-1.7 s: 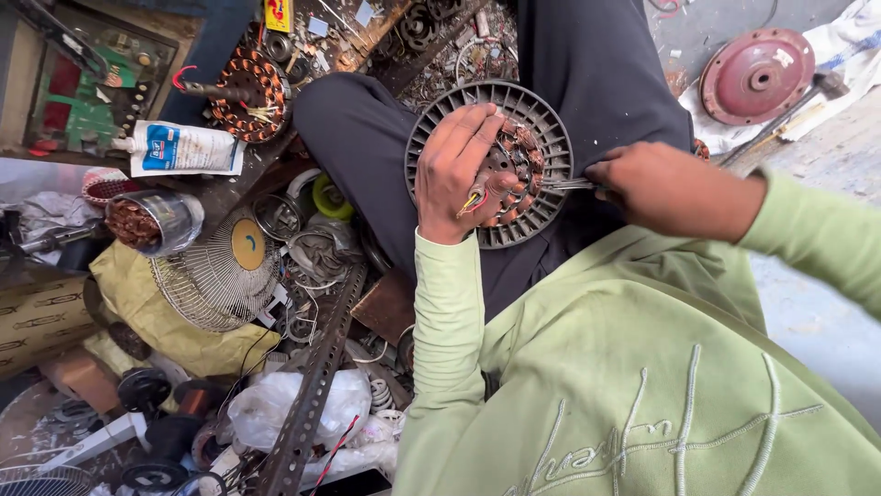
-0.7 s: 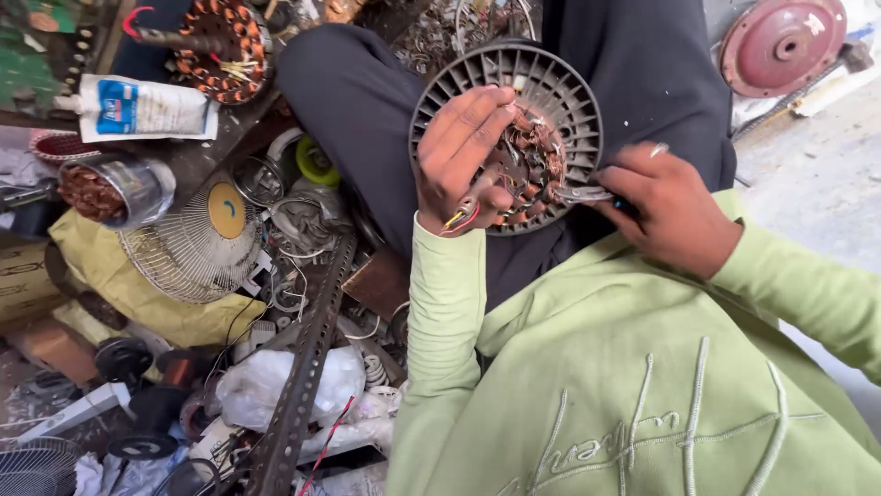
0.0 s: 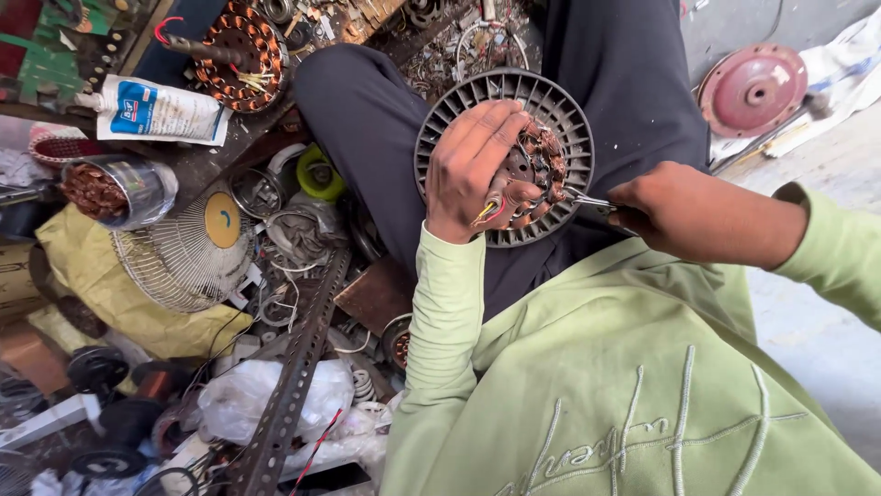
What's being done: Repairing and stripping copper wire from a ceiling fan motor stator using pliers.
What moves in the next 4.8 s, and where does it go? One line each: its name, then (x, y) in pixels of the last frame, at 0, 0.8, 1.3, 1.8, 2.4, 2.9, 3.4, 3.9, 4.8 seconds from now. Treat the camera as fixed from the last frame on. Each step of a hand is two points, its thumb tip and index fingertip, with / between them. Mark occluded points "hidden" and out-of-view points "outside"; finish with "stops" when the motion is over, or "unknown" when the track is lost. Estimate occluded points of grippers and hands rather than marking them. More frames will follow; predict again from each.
copper-wound fan stator: (515, 171) (512, 176) (526, 143) (526, 147) (506, 180) (502, 187) (508, 189) (513, 184) (521, 206)
metal pliers with blue grip: (600, 204) (599, 222) (583, 222) (582, 216) (577, 212) (590, 220) (586, 222) (588, 227) (597, 254)
left hand: (546, 187)/(518, 113) (542, 189)/(513, 117) (510, 190)/(502, 115) (542, 184)/(512, 115) (552, 196)/(519, 122) (549, 204)/(514, 128) (550, 205)/(514, 130) (551, 204)/(515, 133) (493, 232)/(503, 160)
right hand: (609, 227)/(619, 215) (604, 237)/(616, 257) (596, 235)/(594, 227) (596, 237)/(604, 224) (579, 227)/(589, 212) (581, 275)/(592, 219) (586, 273)/(579, 250) (579, 244)/(598, 235) (609, 240)/(596, 281)

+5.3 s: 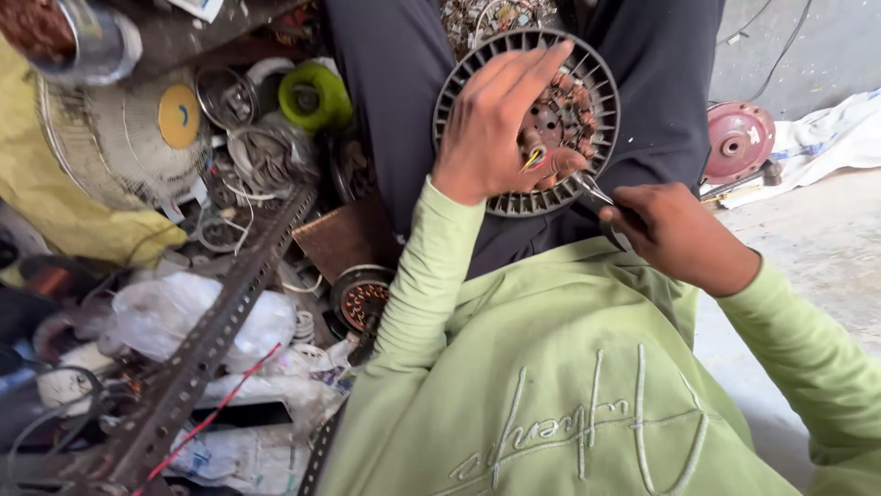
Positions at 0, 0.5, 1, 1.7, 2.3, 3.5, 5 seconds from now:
copper-wound fan stator: (545, 127) (531, 129) (524, 130) (531, 132) (533, 131) (547, 146) (534, 141)
metal pliers with blue grip: (604, 200) (605, 187) (596, 180) (612, 180) (614, 184) (605, 199) (597, 217)
left hand: (592, 164)/(562, 37) (578, 187)/(570, 17) (571, 180)/(532, 29) (570, 172)/(494, 18) (575, 165)/(540, 45) (573, 167)/(543, 52) (569, 173)/(530, 46)
right hand: (600, 216)/(629, 218) (598, 197)/(618, 209) (596, 199)/(619, 202) (604, 184)/(621, 175) (607, 227)/(595, 211) (605, 219)/(612, 201) (557, 231)/(574, 214)

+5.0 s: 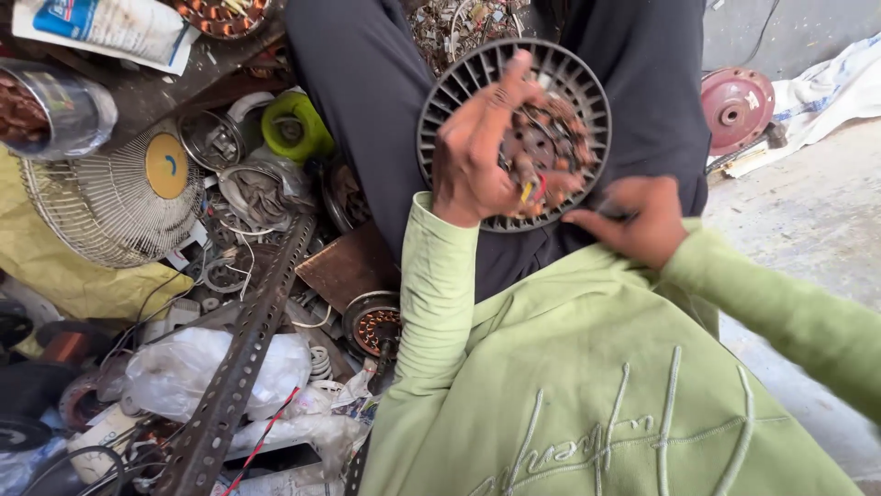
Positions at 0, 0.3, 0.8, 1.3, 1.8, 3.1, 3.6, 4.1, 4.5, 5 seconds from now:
copper-wound fan stator: (534, 149) (521, 151) (527, 145) (528, 136) (530, 133) (535, 121) (529, 124) (523, 127) stops
metal pliers with blue grip: (608, 211) (620, 186) (596, 202) (588, 194) (595, 175) (583, 170) (607, 163) (606, 167) (604, 162) (602, 170)
left hand: (576, 177)/(517, 48) (567, 182)/(488, 67) (566, 186)/(505, 54) (555, 200)/(522, 54) (548, 187)/(512, 63) (550, 174)/(504, 56) unknown
right hand: (568, 231)/(583, 209) (589, 222)/(624, 222) (621, 215)/(607, 198) (614, 205)/(599, 192) (623, 184)/(609, 174) (606, 187)/(597, 171) (629, 183)/(622, 163) (627, 183)/(621, 163) (626, 178)/(624, 157) (614, 187)/(607, 165)

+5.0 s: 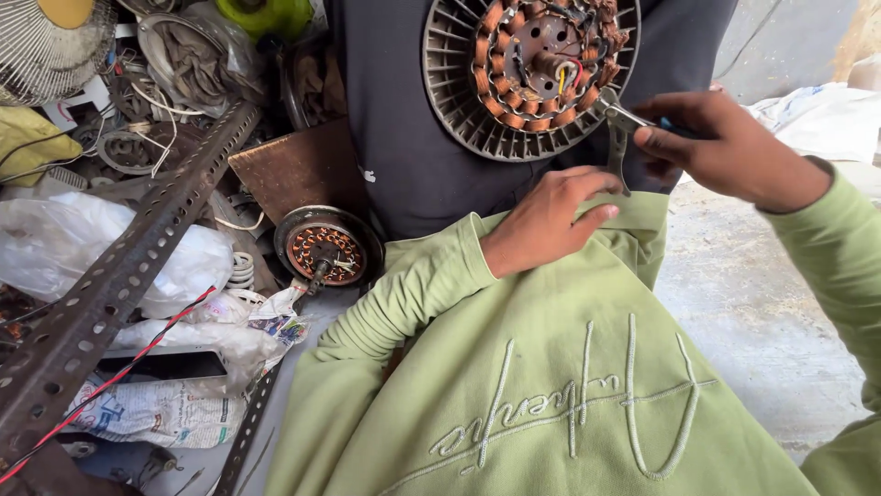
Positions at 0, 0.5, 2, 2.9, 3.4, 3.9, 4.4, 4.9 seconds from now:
copper-wound fan stator: (546, 58) (546, 58) (546, 58) (546, 58) (554, 71) (553, 75) (552, 80) (542, 86)
metal pliers with blue grip: (628, 118) (623, 117) (630, 121) (631, 118) (624, 122) (620, 130) (603, 140) (623, 144)
left hand: (612, 211)/(613, 186) (616, 205)/(620, 163) (600, 218)/(581, 201) (559, 111)/(537, 114) (589, 47)/(577, 23) unknown
right hand: (639, 136)/(630, 117) (634, 134)/(628, 140) (637, 147)/(611, 137) (631, 153)/(605, 143) (622, 156)/(592, 150) (606, 183)/(606, 174) (573, 183)/(612, 174) (615, 195)/(586, 174)

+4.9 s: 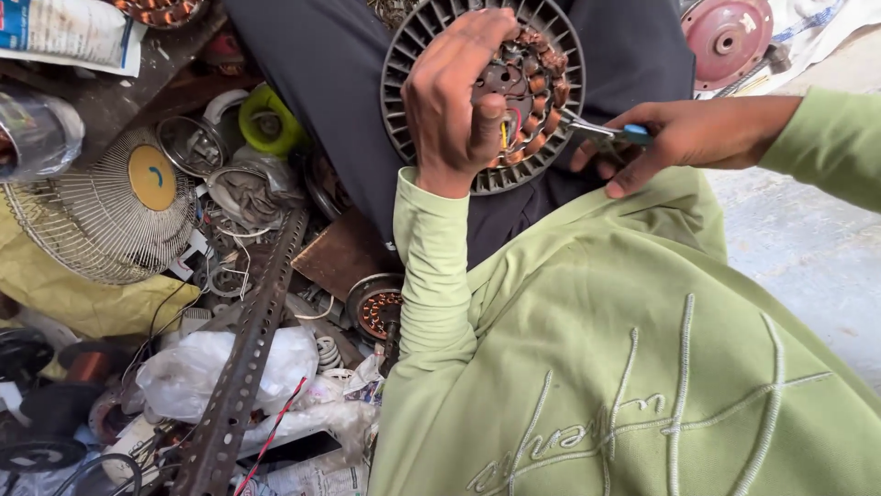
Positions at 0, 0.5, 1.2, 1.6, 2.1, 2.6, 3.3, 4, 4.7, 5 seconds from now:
metal pliers with blue grip: (603, 132) (600, 133) (590, 134) (592, 127) (595, 143) (603, 138) (604, 132) (593, 145) (589, 144) (583, 158)
left hand: (496, 98)/(509, 14) (526, 104)/(512, 6) (489, 91)/(508, 11) (490, 87)/(510, 17) (489, 104)/(503, 21) (487, 106)/(496, 21) (486, 113)/(486, 30) (497, 119)/(493, 34) (494, 102)/(506, 37) (484, 102)/(494, 45)
right hand: (608, 192)/(579, 172) (584, 190)/(617, 170) (602, 155)/(602, 131) (598, 152)/(612, 156) (602, 171)/(575, 153) (605, 191)/(591, 171) (601, 185)/(621, 164) (572, 185)/(596, 165) (597, 163)/(607, 142) (592, 152)/(613, 190)

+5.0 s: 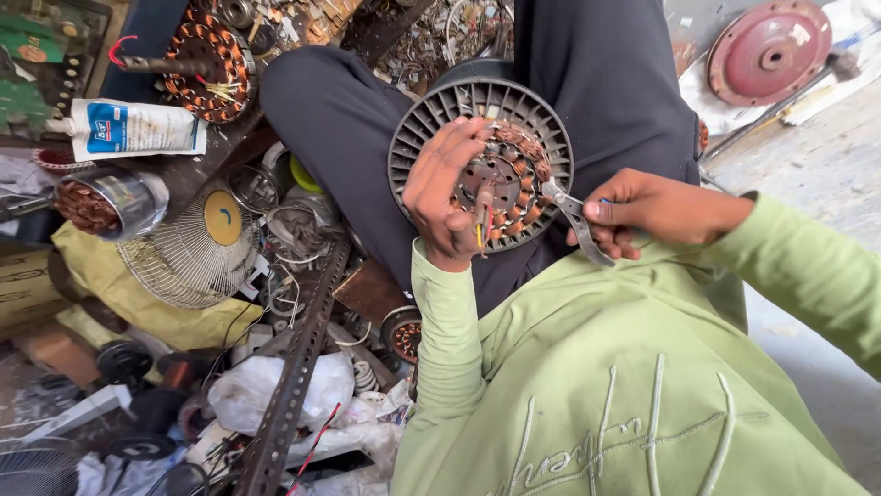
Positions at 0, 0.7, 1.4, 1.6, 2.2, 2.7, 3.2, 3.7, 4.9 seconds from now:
copper-wound fan stator: (493, 182) (489, 194) (479, 202) (473, 201) (473, 198) (478, 195) (486, 197) (498, 196) (500, 197)
metal pliers with blue grip: (578, 215) (594, 210) (595, 206) (587, 210) (596, 185) (604, 191) (597, 197) (596, 213) (604, 214)
left hand: (455, 210)/(478, 138) (478, 177)/(467, 116) (481, 173)/(481, 122) (476, 177)/(476, 125) (471, 174)/(476, 120) (467, 174)/(482, 113) (489, 168)/(485, 114) (509, 175)/(501, 115) (499, 181)/(490, 115)
right hand: (586, 211)/(609, 245) (601, 235)/(634, 230) (597, 221)/(616, 225) (590, 227)/(605, 239) (599, 200)/(591, 181) (609, 227)/(588, 203) (589, 251)/(598, 236) (566, 253)/(607, 240) (611, 234)/(624, 224)

